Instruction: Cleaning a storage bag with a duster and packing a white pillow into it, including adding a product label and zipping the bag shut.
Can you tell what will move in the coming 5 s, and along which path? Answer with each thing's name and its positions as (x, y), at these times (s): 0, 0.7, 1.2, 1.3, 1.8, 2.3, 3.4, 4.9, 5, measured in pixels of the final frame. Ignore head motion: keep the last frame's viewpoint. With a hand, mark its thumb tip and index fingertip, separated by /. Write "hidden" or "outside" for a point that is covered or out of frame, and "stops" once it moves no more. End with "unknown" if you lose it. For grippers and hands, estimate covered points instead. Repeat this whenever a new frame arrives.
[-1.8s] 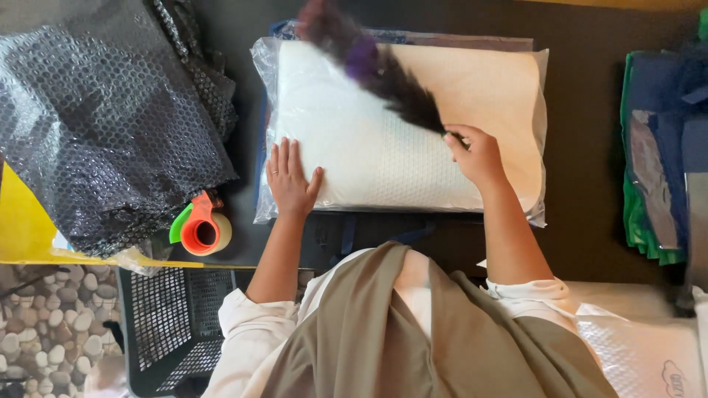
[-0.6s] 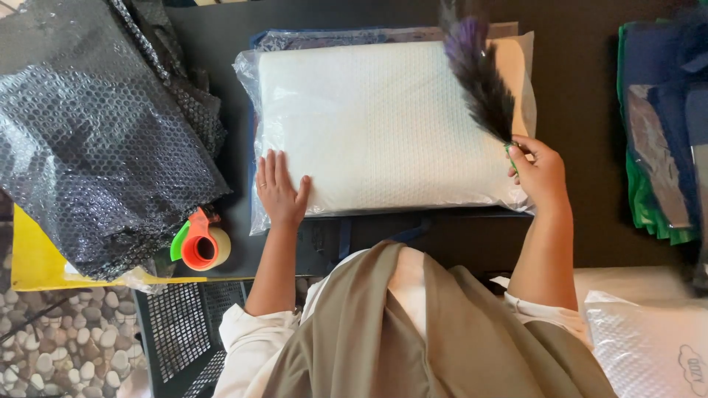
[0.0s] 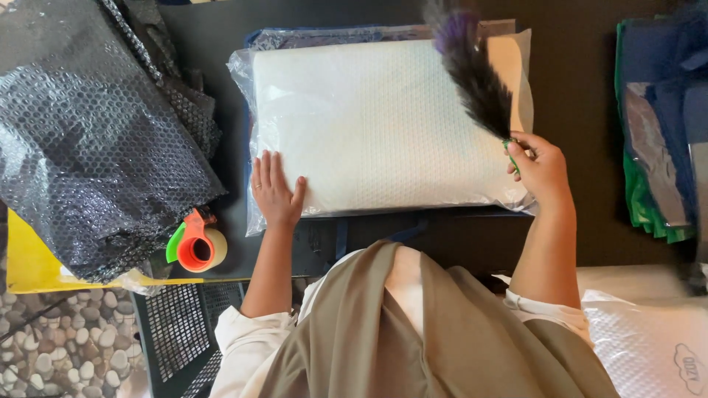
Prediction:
dark feather duster with green handle: (476, 80) (449, 135) (518, 106) (459, 144) (487, 110) (515, 98) (581, 101) (581, 108) (580, 89)
left hand: (303, 177)/(278, 154) (301, 178)/(276, 155) (302, 178)/(278, 155) (301, 179)/(278, 155) (302, 178)/(278, 155) (302, 178)/(278, 155) (245, 174)/(250, 181) (282, 175)/(252, 166) (283, 175)/(251, 164)
right hand: (508, 148)/(508, 136) (533, 185)/(527, 177) (558, 180)/(557, 173) (542, 195)/(536, 186) (551, 182)/(548, 177) (555, 172)/(554, 167) (556, 161)/(534, 170) (551, 192)/(564, 192) (549, 176)/(551, 174)

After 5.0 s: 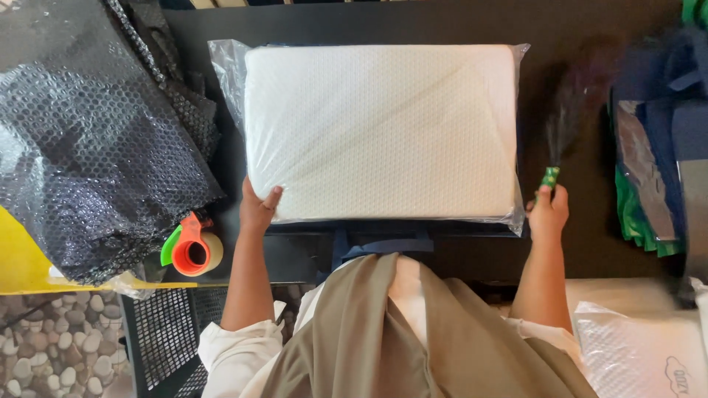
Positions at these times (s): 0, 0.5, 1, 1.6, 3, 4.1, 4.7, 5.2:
dark feather duster with green handle: (573, 105) (339, 146) (330, 143) (366, 87) (399, 163) (454, 188) (443, 182) (588, 141)
left hand: (281, 180)/(249, 169) (294, 190)/(256, 164) (296, 189)/(259, 164) (295, 187)/(256, 159) (311, 172)/(280, 148) (310, 172)/(277, 149) (310, 173)/(277, 150) (247, 184)/(235, 177)
right hand: (542, 188)/(545, 187) (435, 182)/(431, 171) (426, 181)/(421, 176) (430, 162)/(425, 153) (508, 195)/(503, 188) (550, 222)/(538, 213) (542, 220)/(531, 211) (576, 221)/(585, 213)

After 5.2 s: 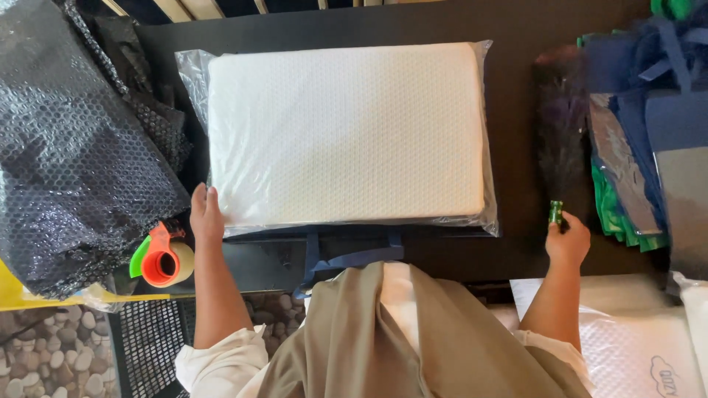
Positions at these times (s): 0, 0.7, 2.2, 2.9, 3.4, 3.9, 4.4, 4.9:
dark feather duster with green handle: (562, 135) (546, 154) stops
white pillow in clear plastic wrap: (347, 135) (363, 176) (426, 153) (432, 176) (415, 204) (447, 210) (462, 202) (472, 196)
navy storage bag with clear window: (354, 234) (354, 234) (286, 109) (302, 135) (315, 130) (298, 110) (298, 109) (305, 83)
left hand: (211, 189)/(202, 184) (148, 222)/(105, 219) (295, 263)/(293, 239) (303, 247)/(298, 220) (292, 189)/(287, 158) (287, 150)/(257, 124) (334, 182)/(343, 160) (379, 116)/(366, 73)
right hand: (555, 217)/(564, 209) (639, 204)/(596, 158) (266, 160)/(266, 137) (378, 177)/(385, 162) (452, 208)/(447, 201) (402, 226)/(410, 212) (338, 205)/(348, 203) (347, 211)/(357, 211)

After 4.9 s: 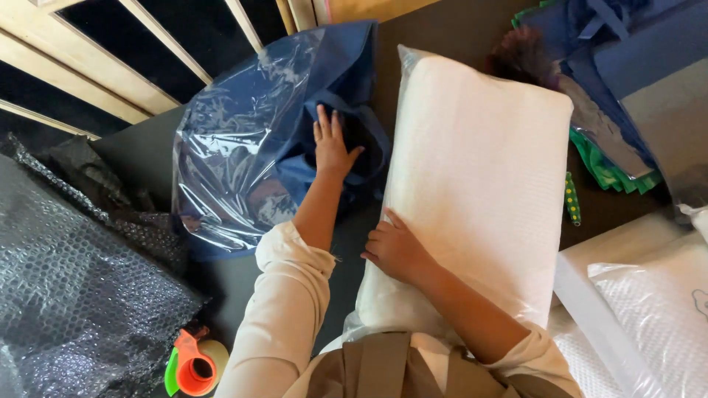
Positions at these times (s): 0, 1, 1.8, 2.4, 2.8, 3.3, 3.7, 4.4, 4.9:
white pillow in clear plastic wrap: (473, 199) (471, 213) (436, 236) (425, 242) (424, 231) (421, 226) (424, 217) (416, 182) (415, 193)
navy storage bag with clear window: (277, 144) (276, 177) (261, 179) (253, 197) (261, 220) (264, 184) (266, 180) (248, 185) (251, 186)
left hand: (358, 152)/(332, 117) (294, 195)/(304, 190) (260, 181)/(288, 184) (253, 196)/(275, 205) (318, 262)/(345, 270) (332, 301)/(317, 285) (330, 297)/(319, 287) (305, 289)/(299, 291) (300, 284)/(296, 284)
right hand: (362, 256)/(372, 251) (398, 202)/(405, 211) (369, 246)/(377, 256) (352, 254)/(361, 262) (351, 249)/(357, 239) (345, 324)/(346, 307) (343, 332)/(349, 327) (303, 248)/(304, 244) (333, 276)/(325, 271)

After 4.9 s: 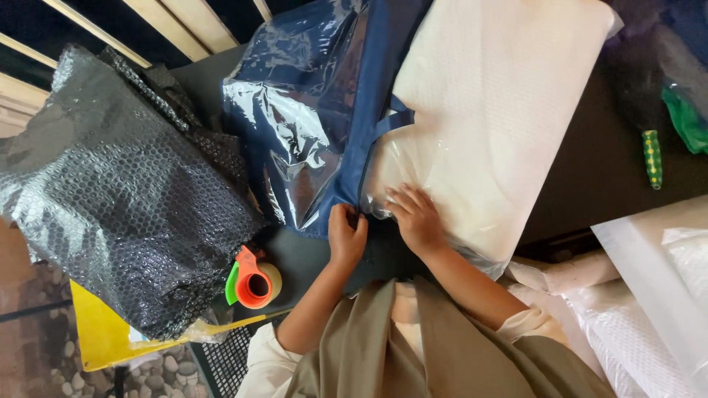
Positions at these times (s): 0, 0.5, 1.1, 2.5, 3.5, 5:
white pillow in clear plastic wrap: (489, 127) (525, 152) (527, 157) (465, 121) (445, 104) (414, 104)
navy storage bag with clear window: (321, 111) (325, 115) (328, 110) (321, 110) (329, 102) (332, 91)
left hand: (357, 215)/(353, 213) (365, 202)/(357, 185) (377, 121)/(379, 135) (377, 211)/(375, 210) (377, 207)/(374, 211) (355, 215)/(335, 196)
right hand: (391, 209)/(384, 202) (507, 275)/(496, 271) (456, 154)/(463, 168) (405, 273)/(382, 244) (373, 164)/(372, 170) (413, 182)/(398, 186)

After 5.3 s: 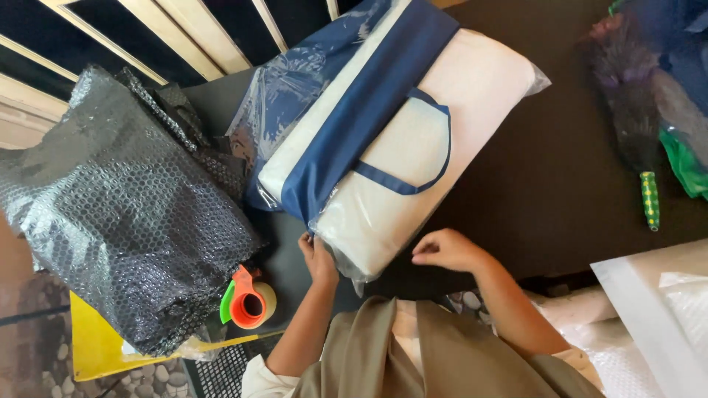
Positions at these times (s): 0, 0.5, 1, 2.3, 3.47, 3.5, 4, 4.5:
white pillow in clear plastic wrap: (404, 142) (395, 136) (407, 152) (445, 215) (442, 157) (444, 157) (441, 149) (437, 130)
navy storage bag with clear window: (337, 116) (338, 106) (361, 112) (428, 161) (436, 145) (437, 145) (437, 142) (437, 138)
left hand: (316, 238)/(312, 232) (319, 236)/(311, 234) (300, 240)/(293, 234) (323, 262)/(315, 251) (337, 252)/(331, 257) (341, 256)/(329, 257) (349, 254)/(340, 255) (348, 241)/(322, 233)
right hand: (412, 254)/(413, 247) (438, 73)/(436, 37) (440, 87)/(451, 86) (590, 196)/(578, 195) (569, 197)/(589, 185) (569, 204)/(593, 185) (567, 191)/(581, 173) (567, 181)/(588, 152)

